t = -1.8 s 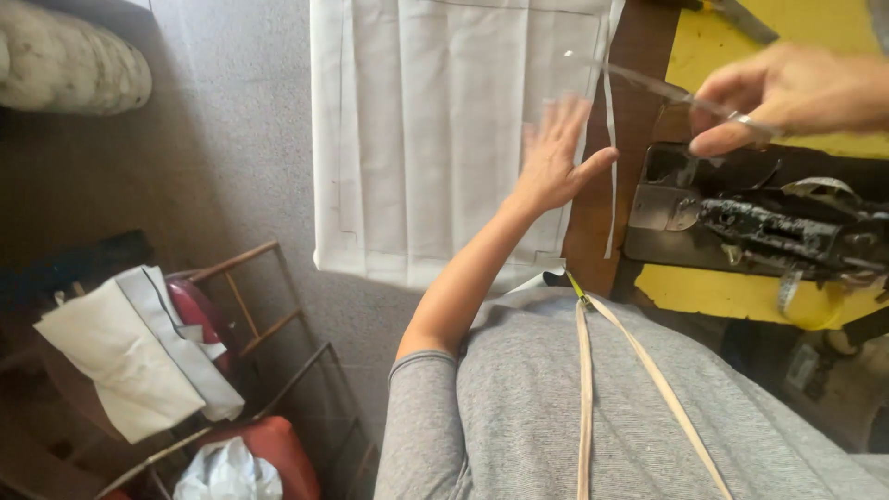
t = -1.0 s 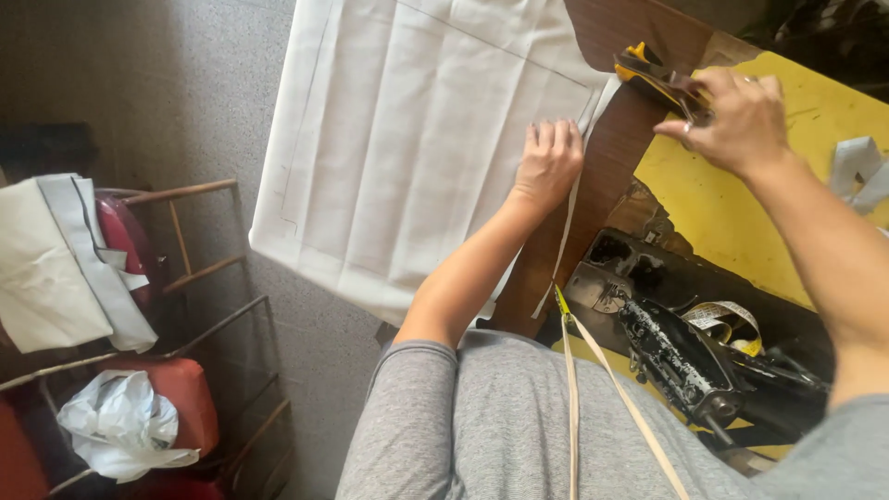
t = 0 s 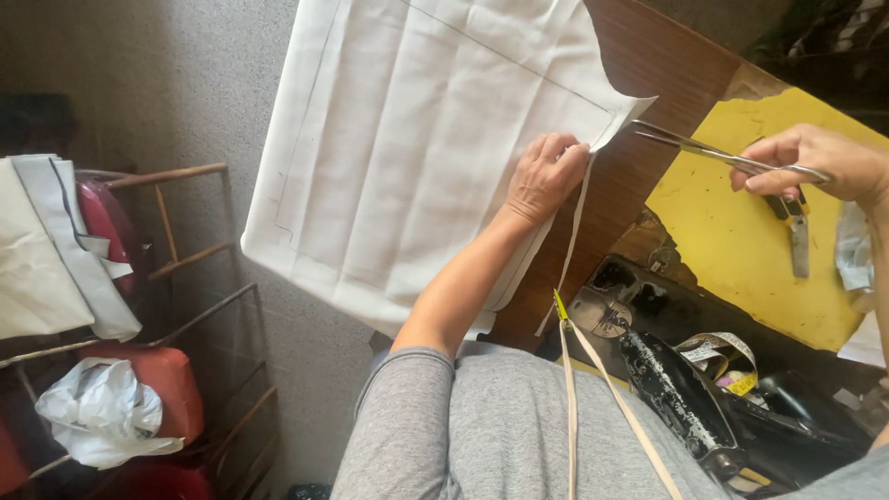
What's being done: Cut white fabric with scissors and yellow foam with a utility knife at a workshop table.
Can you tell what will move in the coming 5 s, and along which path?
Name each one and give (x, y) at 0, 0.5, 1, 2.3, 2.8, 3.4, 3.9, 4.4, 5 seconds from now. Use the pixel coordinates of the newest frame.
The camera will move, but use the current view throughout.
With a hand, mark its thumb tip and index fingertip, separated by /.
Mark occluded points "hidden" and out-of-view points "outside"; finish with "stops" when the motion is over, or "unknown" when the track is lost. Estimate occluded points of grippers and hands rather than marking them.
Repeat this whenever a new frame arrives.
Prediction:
metal scissors: (722, 156) (702, 144) (674, 121) (635, 103) (613, 86) (619, 87) (599, 70) (570, 58) (546, 44)
left hand: (586, 152)/(584, 152) (579, 150)/(585, 155) (585, 152)/(589, 153) (583, 147)/(581, 159) (537, 142)/(499, 81) (538, 136)/(488, 73) (543, 146)/(497, 79) stops
right hand: (745, 188)/(731, 189) (729, 173)/(711, 179) (689, 158)/(679, 149) (645, 143)/(655, 133) (628, 126)/(626, 103) (630, 127)/(633, 117) (611, 112)/(616, 81) (587, 99)/(588, 70) (558, 84)/(561, 52)

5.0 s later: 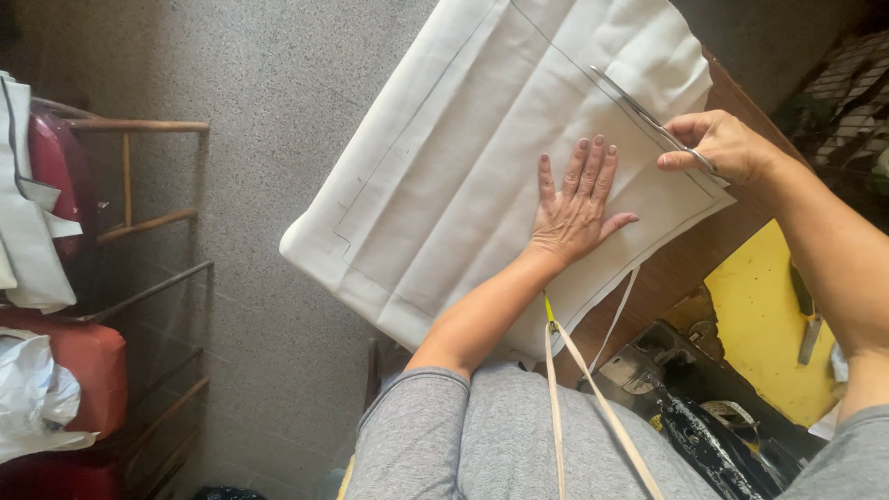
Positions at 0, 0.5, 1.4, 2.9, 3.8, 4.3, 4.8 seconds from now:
metal scissors: (653, 122) (631, 97) (587, 50) (692, 142) (625, 347) (595, 283) (588, 273)
white fabric sheet with marked lines: (507, 194) (507, 194) (507, 194) (507, 194) (544, 268) (534, 270) (530, 281)
left hand: (640, 217)/(613, 150) (641, 224)/(622, 155) (645, 233)/(631, 156) (502, 359)/(482, 349) (532, 334)/(538, 338) (533, 351)/(540, 354) (527, 360)/(541, 361)
right hand: (662, 163)/(659, 131) (642, 141)/(635, 126) (598, 98)/(614, 88) (699, 143)/(684, 105) (650, 381)/(658, 369) (627, 296)/(615, 291) (624, 287)/(611, 275)

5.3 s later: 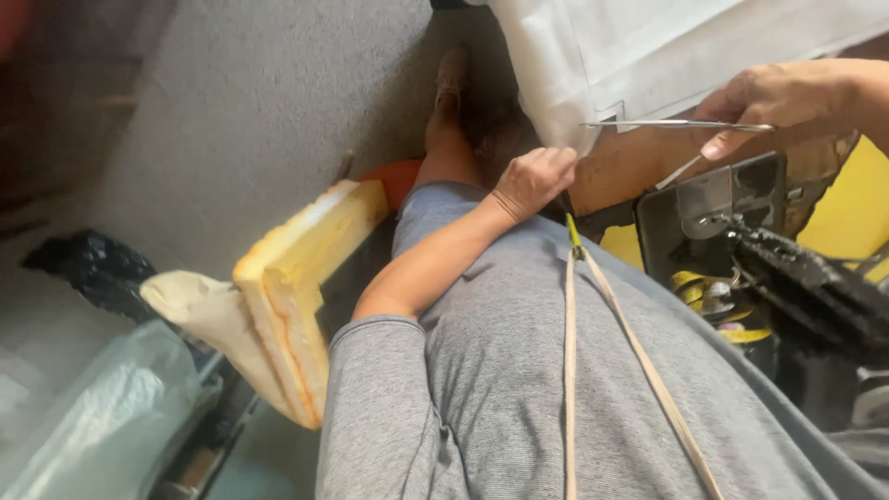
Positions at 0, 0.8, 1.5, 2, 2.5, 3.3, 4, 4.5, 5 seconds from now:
metal scissors: (676, 124) (609, 182) (598, 161) (599, 146) (593, 124) (581, 93) (568, 32) outside outside
white fabric sheet with marked lines: (653, 39) (638, 46) (643, 40) (644, 38) (662, 27) outside outside outside outside
right hand: (705, 160)/(693, 160) (601, 220)/(595, 216) (579, 196)/(588, 188) (579, 183)/(591, 178) (578, 166)/(589, 162) (562, 138)/(577, 139) (554, 68)/(569, 60) (541, 32)/(559, 30) (532, 1)/(551, 2)

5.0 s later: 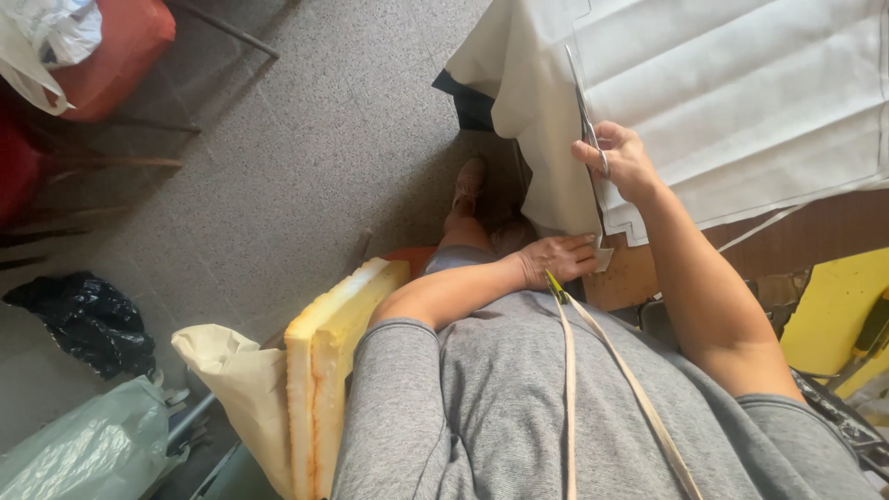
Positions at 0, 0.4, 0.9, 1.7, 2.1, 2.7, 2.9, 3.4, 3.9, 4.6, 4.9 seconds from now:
metal scissors: (586, 115) (580, 89) (573, 70) (534, 77) (516, 69) (515, 45) (515, 47) (513, 56) (541, 88) (589, 73) (591, 71)
white fabric sheet with marked lines: (722, 104) (725, 97) (725, 90) (688, 75) (642, 99) (632, 109) (630, 111) (634, 111) (661, 103) (728, 67) (741, 54)
left hand: (599, 275)/(591, 265) (592, 272)/(589, 264) (586, 261)/(589, 253) outside (536, 10)/outside (537, 14)/outside (536, 18)/outside (537, 25)/(558, 2) (552, 49)/(549, 19) (563, 20)/(563, 18) (566, 20)/(563, 19)
right hand: (573, 143)/(586, 144) (565, 118)/(579, 123) (554, 99)/(569, 104) (504, 99)/(510, 107) (476, 59)/(475, 76) (473, 25)/(470, 50) (473, 25)/(469, 51) (473, 40)/(471, 63) (518, 97)/(513, 114) (577, 95)/(575, 111) (578, 105)/(584, 113)

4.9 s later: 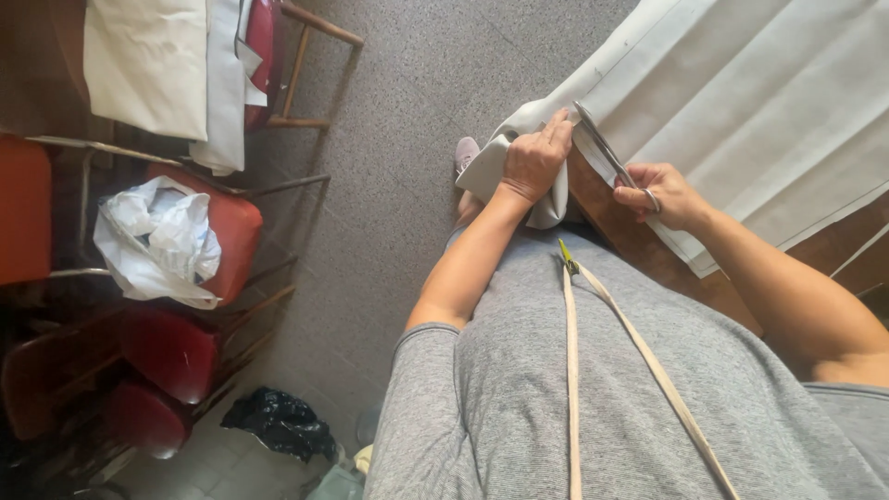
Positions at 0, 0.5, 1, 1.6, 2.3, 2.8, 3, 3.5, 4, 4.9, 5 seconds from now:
metal scissors: (611, 156) (614, 152) (748, 153) outside outside (793, 281) (598, 268) (562, 209) (564, 205) (604, 169) (603, 168)
white fabric sheet with marked lines: (764, 104) (763, 98) (752, 85) (773, 113) (770, 158) (731, 187) (702, 199) (672, 202) (684, 203) (725, 194) (724, 190)
left hand: (568, 128)/(565, 126) (570, 128)/(567, 123) (549, 108)/(546, 106) (543, 94)/(544, 96) (601, 185)/(594, 172) (563, 195)/(595, 154) (563, 200)/(596, 155) (558, 201)/(596, 151) (556, 195)/(596, 151) (567, 181)/(601, 161) (565, 182)/(600, 161)
right hand: (611, 192)/(619, 193) (610, 194)/(621, 189) (706, 177)/(740, 150) (852, 182)/(884, 185) (852, 277)/(877, 271) (749, 278)/(775, 300) (568, 286)/(569, 279) (529, 210)/(535, 216) (531, 201)/(532, 217) (573, 166)/(570, 186) (568, 169)/(568, 190)

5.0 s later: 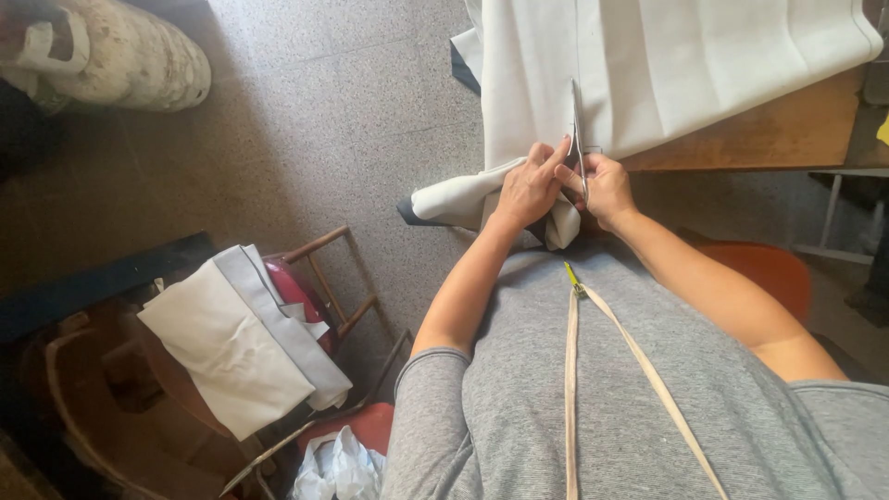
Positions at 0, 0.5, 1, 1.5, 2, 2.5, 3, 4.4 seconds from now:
metal scissors: (578, 139) (577, 113) (571, 90) (567, 67) (561, 43) (554, 29) outside outside
white fabric sheet with marked lines: (681, 58) (683, 37) (679, 19) (684, 3) outside (693, 0) outside outside
right hand: (555, 166)/(571, 176) (556, 133)/(571, 149) (549, 110)/(566, 126) (542, 85)/(563, 97) (532, 65)/(556, 82) (525, 53)/(552, 68) (524, 21)/(550, 43) outside

